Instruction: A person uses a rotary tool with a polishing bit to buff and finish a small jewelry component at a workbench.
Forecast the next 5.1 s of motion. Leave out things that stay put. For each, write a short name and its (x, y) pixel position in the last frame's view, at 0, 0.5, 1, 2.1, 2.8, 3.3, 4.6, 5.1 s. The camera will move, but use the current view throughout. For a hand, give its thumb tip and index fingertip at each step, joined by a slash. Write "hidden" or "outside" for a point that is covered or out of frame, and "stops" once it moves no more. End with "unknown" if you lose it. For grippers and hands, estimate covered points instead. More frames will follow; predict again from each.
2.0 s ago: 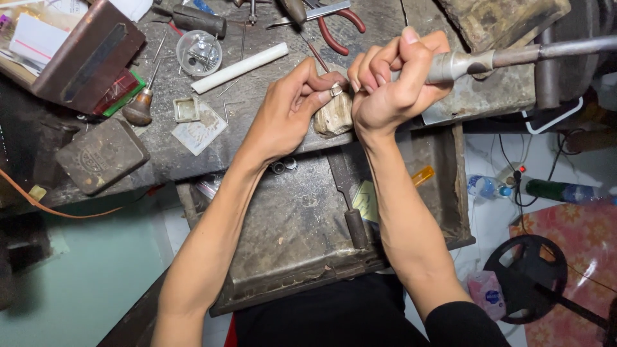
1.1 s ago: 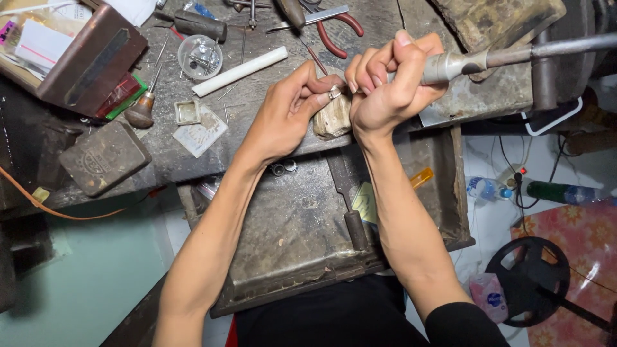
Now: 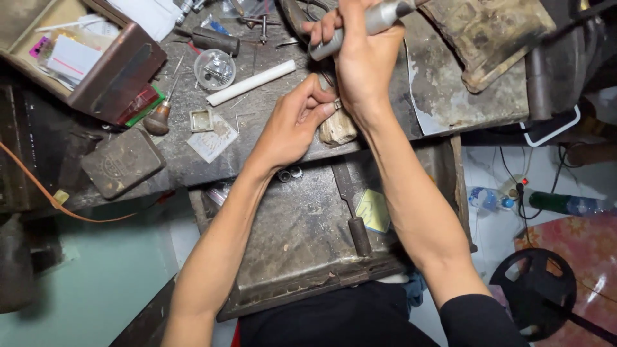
gray flex-shaft rotary tool: (374, 21) (362, 19) (433, 55) (426, 87) (429, 80) (428, 81) (435, 84) (424, 86)
right hand: outside/(346, 29) outside/(337, 21) (406, 23)/(400, 60) (397, 55)/(399, 81) (396, 54)/(402, 78) (396, 55)/(401, 79) (401, 57)/(404, 83) (390, 59)/(397, 85)

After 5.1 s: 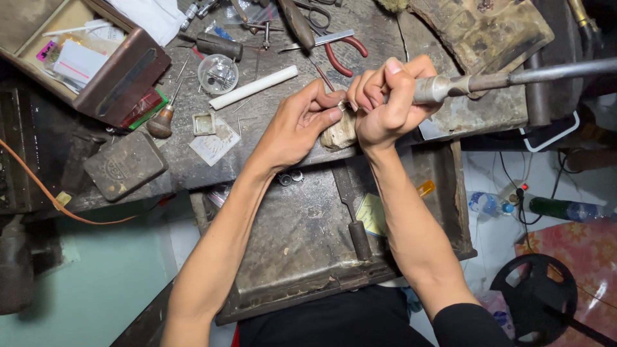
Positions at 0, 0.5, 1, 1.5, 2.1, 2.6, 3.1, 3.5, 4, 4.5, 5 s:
gray flex-shaft rotary tool: (424, 91) (455, 64) (378, 9) (444, 40) (457, 85) (455, 85) (457, 81) (461, 52) (496, 62) (517, 65) (437, 57)
right hand: (391, 64)/(398, 89) (417, 39)/(412, 67) outside/(348, 22) (406, 19)/(407, 50) (417, 57)/(413, 87) (420, 53)/(415, 81) (418, 57)/(415, 83) (422, 36)/(418, 65) (458, 44)/(448, 73) (480, 42)/(462, 71) (433, 28)/(426, 53)

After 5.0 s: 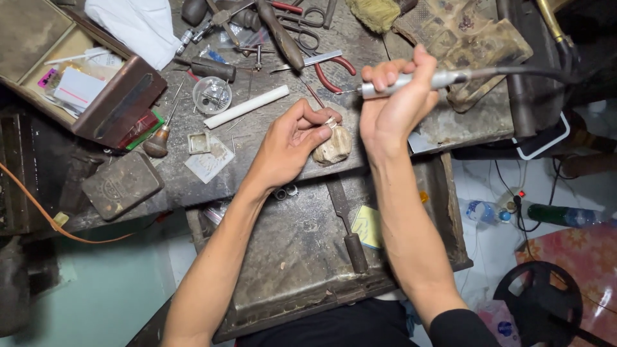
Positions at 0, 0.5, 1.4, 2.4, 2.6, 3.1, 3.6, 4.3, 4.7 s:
gray flex-shaft rotary tool: (410, 83) (377, 91) (375, 111) (375, 111) (375, 111) (409, 84) (443, 87) (425, 108) (425, 116)
worn workbench drawer: (324, 242) (324, 242) (325, 242) (328, 259) stops
left hand: (329, 130)/(317, 131) (331, 131)/(326, 120) (331, 129)/(315, 131) (329, 128)/(317, 129) (327, 132)/(323, 122) stops
right hand: (414, 50)/(408, 73) (379, 71)/(371, 75) (304, 335)/(302, 300) (286, 329)/(309, 292) (375, 113)/(377, 116) (399, 68)/(405, 64) (438, 73)/(434, 112) (428, 78)/(401, 103) (409, 85)/(400, 110)

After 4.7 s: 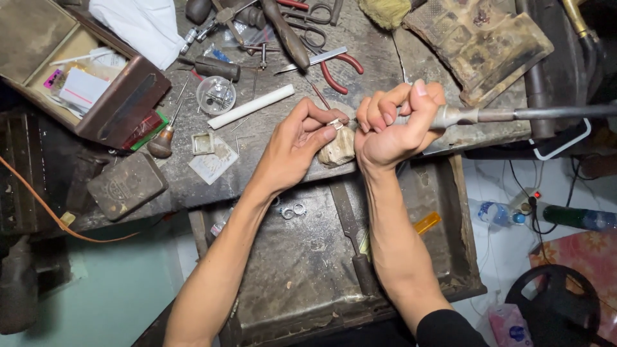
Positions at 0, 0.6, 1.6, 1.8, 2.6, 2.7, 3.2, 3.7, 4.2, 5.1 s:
gray flex-shaft rotary tool: (439, 118) (438, 115) (434, 114) (433, 115) (431, 111) (430, 111) (427, 107) (446, 76) (338, 36) (435, 111)
left hand: (335, 132)/(332, 119) (335, 131)/(331, 124) (336, 132)/(330, 126) (334, 131)/(326, 133) (335, 133)/(326, 132) (335, 133)/(326, 132) (335, 133)/(324, 133) (335, 132)/(318, 134) (337, 132)/(323, 132) (335, 131)/(325, 132)
right hand: (422, 84)/(412, 110) (415, 80)/(409, 106) (410, 77)/(405, 105) (408, 83)/(403, 108) (406, 81)/(404, 103) (404, 82)/(402, 103) (403, 77)/(403, 103) (424, 37)/(417, 70) (306, 12)/(325, 42) (416, 77)/(411, 104)

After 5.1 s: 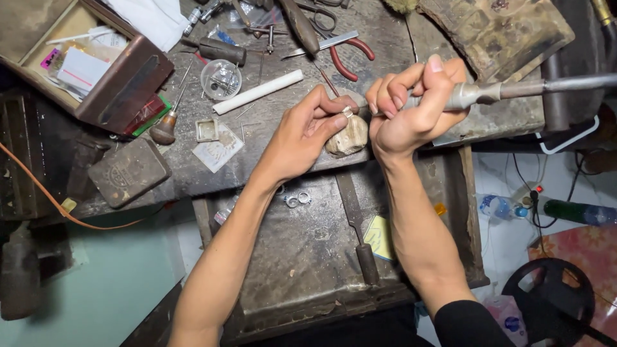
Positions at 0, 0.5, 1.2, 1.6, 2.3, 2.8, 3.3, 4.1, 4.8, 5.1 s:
gray flex-shaft rotary tool: (457, 96) (440, 89) (441, 89) (441, 88) (450, 94) (447, 99) (441, 93) (384, 20) (374, 21) (372, 20)
right hand: (433, 63)/(426, 91) (415, 56)/(412, 85) (412, 60)/(414, 86) (411, 59)/(413, 86) (423, 63)/(420, 88) (420, 67)/(414, 90) (410, 64)/(413, 88) outside/(355, 32) (337, 4)/(347, 35) (337, 1)/(341, 35)

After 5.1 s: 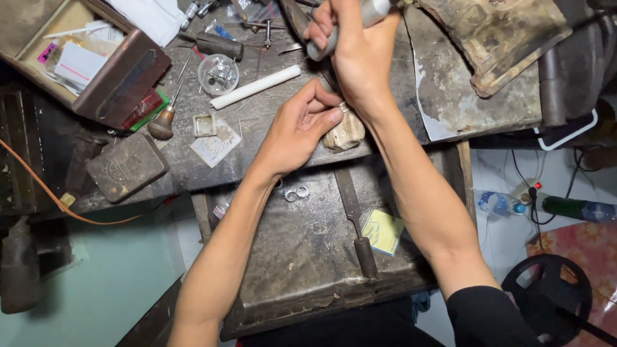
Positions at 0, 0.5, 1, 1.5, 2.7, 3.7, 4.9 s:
gray flex-shaft rotary tool: (368, 14) (456, 55) (451, 104) (449, 101) (443, 88) (443, 83) (440, 36)
right hand: outside/(337, 30) (431, 16)/(423, 53) (430, 69)/(421, 93) (429, 66)/(420, 91) (419, 55)/(414, 83) (415, 53)/(413, 80) (406, 8)/(403, 53)

